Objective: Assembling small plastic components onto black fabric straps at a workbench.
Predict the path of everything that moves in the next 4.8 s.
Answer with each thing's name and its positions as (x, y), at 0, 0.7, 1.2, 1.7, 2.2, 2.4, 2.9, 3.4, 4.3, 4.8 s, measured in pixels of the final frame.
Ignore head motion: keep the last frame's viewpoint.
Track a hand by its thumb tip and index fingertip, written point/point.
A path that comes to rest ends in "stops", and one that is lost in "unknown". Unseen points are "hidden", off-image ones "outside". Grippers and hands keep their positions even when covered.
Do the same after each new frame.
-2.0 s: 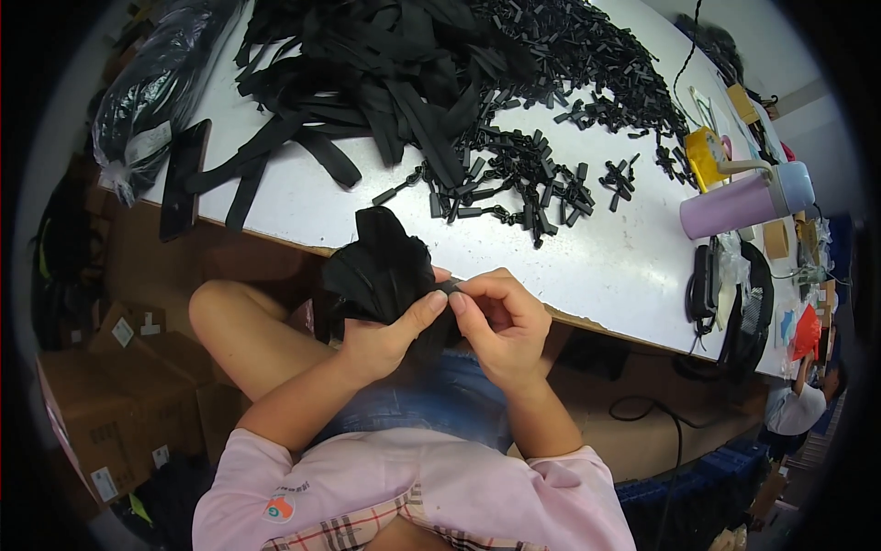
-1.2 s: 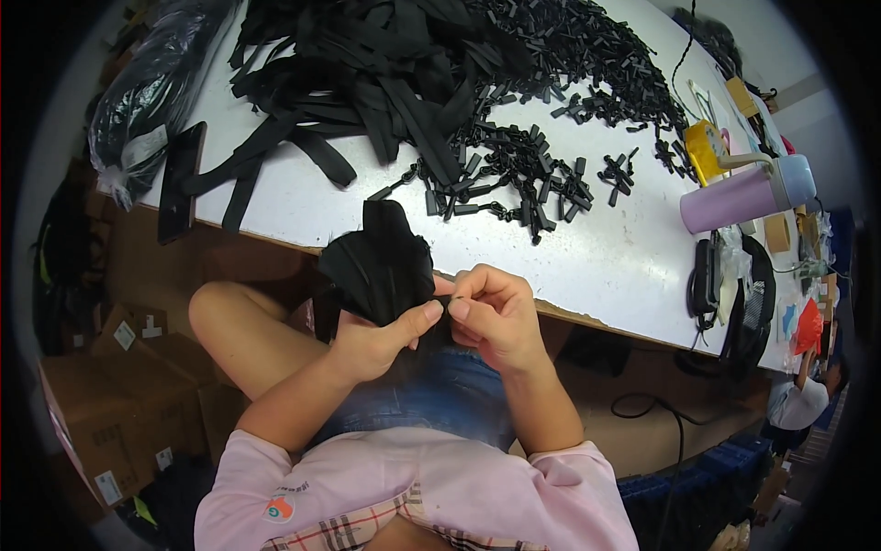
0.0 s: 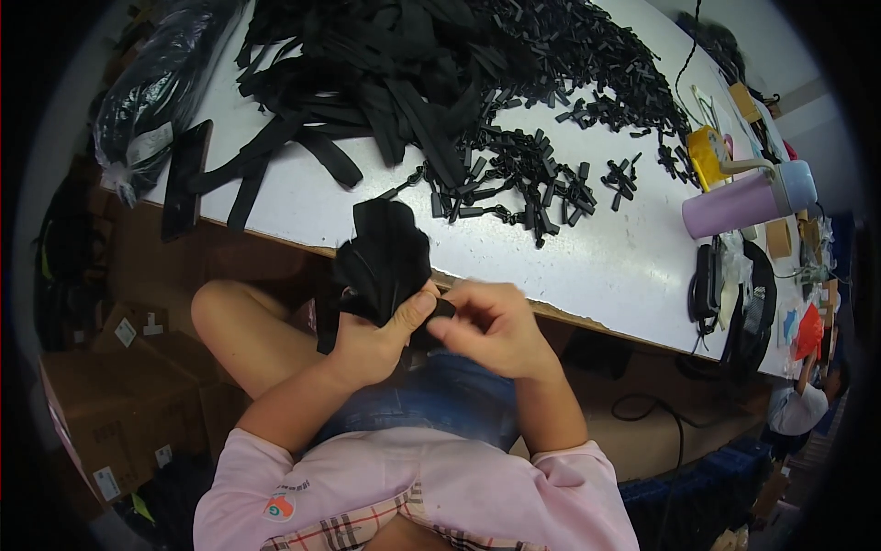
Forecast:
bundle of black fabric zipper straps: (385, 264) (379, 254) (384, 295) (381, 252) (395, 252) (409, 260) (396, 267) (398, 270) (376, 278) (384, 260)
black zipper slider with pull tab: hidden hidden hidden hidden (531, 239) (465, 270) (456, 272) (458, 275) (451, 272) hidden
left hand: (428, 288)/(423, 284) (435, 300)/(430, 286) (442, 308)/(437, 293) (430, 288)/(436, 285) (444, 291)/(441, 274) (455, 302)/(447, 283) (451, 300)/(447, 293) (452, 304)/(447, 289) (442, 298)/(440, 274) (440, 297)/(447, 276)
right hand: (435, 327)/(442, 318) (451, 307)/(454, 302) (461, 300)/(461, 307) (489, 293)/(488, 281) (531, 262)/(533, 245) (481, 283)/(485, 267) (480, 290)/(480, 274) (479, 292)/(478, 276) (457, 298)/(461, 288) (463, 299)/(461, 295)

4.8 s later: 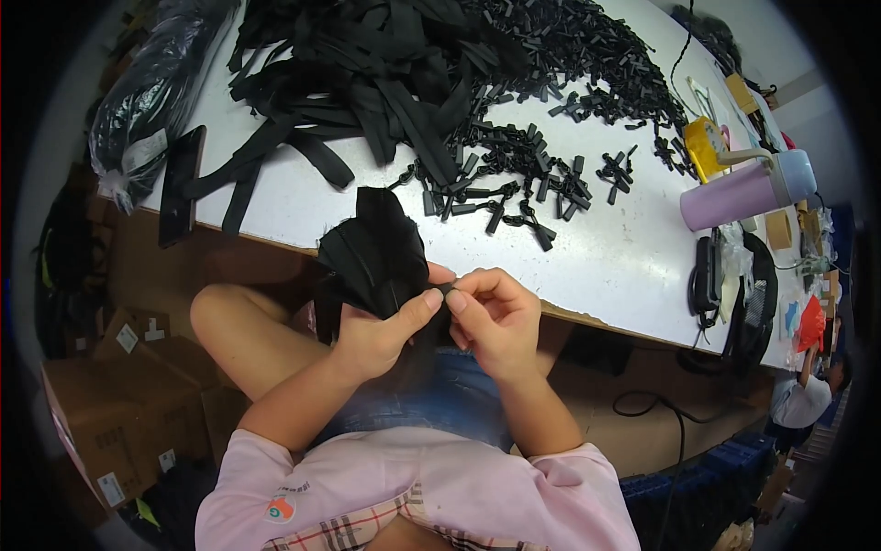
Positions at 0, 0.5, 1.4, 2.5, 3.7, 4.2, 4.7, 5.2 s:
bundle of black fabric zipper straps: (376, 260) (402, 267) (395, 283) (389, 291) (395, 301) (418, 293) (382, 293) (380, 298)
left hand: (432, 296)/(439, 275) (435, 301)/(438, 284) (434, 320)/(431, 299) (436, 319)/(428, 301) (445, 315)/(448, 311) (465, 324)/(471, 308) (427, 315)/(431, 300) (427, 328)/(429, 328)
right hand: (456, 297)/(454, 293) (456, 305)/(449, 307) (452, 312)/(458, 295) (453, 322)/(455, 304) (461, 337)/(463, 332) (475, 336)/(467, 333) (441, 326)/(443, 317) (439, 342)/(448, 336)

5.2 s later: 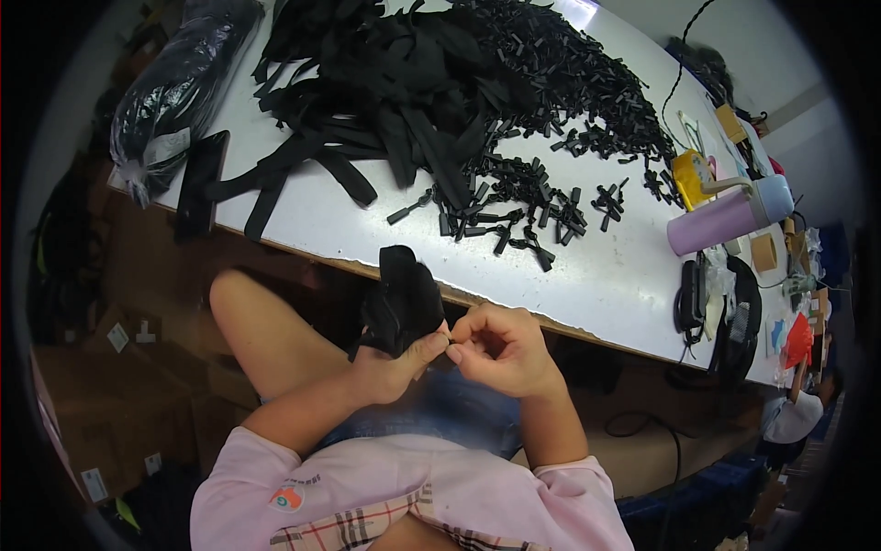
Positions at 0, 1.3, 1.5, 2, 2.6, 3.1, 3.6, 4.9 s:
bundle of black fabric zipper straps: (401, 306) (369, 269) (379, 241) (440, 284) (396, 291) (383, 300) (356, 255) (382, 275)
left hand: (444, 334)/(444, 335) (425, 288)/(431, 279) (417, 271)/(423, 273) (450, 346)/(455, 319) (442, 331)/(439, 320) (444, 327)/(453, 320) (394, 285)/(397, 272) (417, 298)/(420, 284)
right hand: (453, 348)/(462, 343) (458, 304)/(426, 304) (449, 325)/(441, 315) (432, 342)/(441, 327) (456, 328)/(451, 318) (452, 322)/(447, 324) (527, 413)/(435, 400) (540, 268)/(545, 256)

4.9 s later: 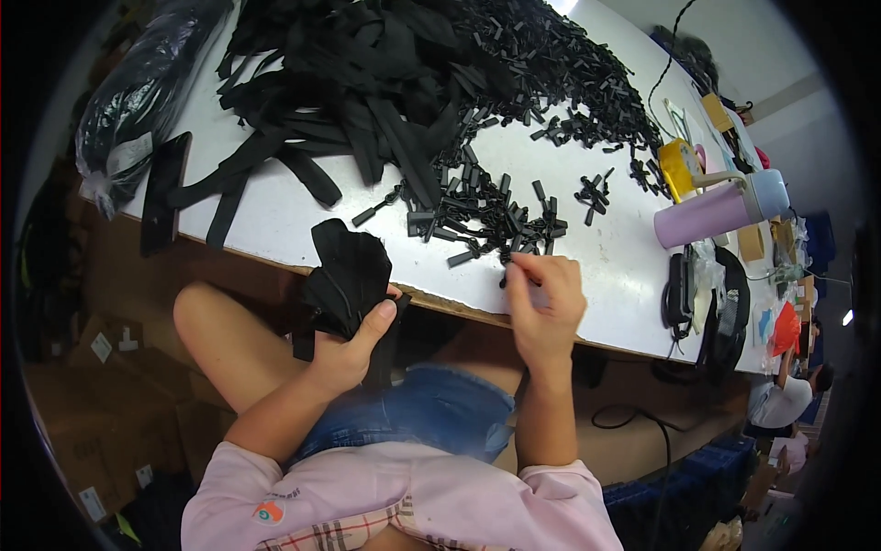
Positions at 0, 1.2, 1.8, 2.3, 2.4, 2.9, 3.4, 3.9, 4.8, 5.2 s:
bundle of black fabric zipper straps: (348, 282) (356, 309) (339, 294) (335, 291) (331, 288) (336, 292) (355, 293) (398, 270) (349, 274) (363, 268)
left hand: (387, 306)/(390, 291) (395, 310)/(394, 293) (384, 302)/(383, 278) (379, 312)/(379, 287) (377, 307)/(377, 282) (378, 305)/(379, 280) (407, 320)/(408, 318) (417, 333)/(416, 306) (400, 310)/(402, 303) (405, 310)/(405, 294)
right hand: (520, 268)/(525, 256) (442, 324)/(445, 314) (423, 324)/(433, 322) (412, 328)/(418, 332) (408, 324)/(414, 329) (417, 324)/(422, 329) (427, 331)/(424, 329) (402, 331)/(403, 310) (480, 274)/(494, 266) (513, 261)/(522, 259)

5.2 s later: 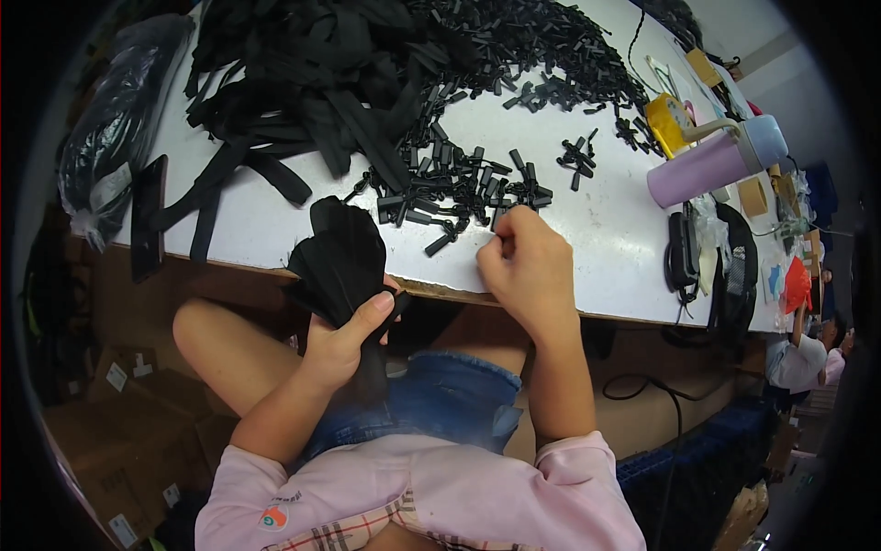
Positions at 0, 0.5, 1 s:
bundle of black fabric zipper straps: (340, 264) (337, 281) (334, 285)
black zipper slider with pull tab: (498, 226) (421, 282) hidden
right hand: (497, 238)/(506, 235) (433, 306)/(433, 295) (419, 320)/(426, 311)

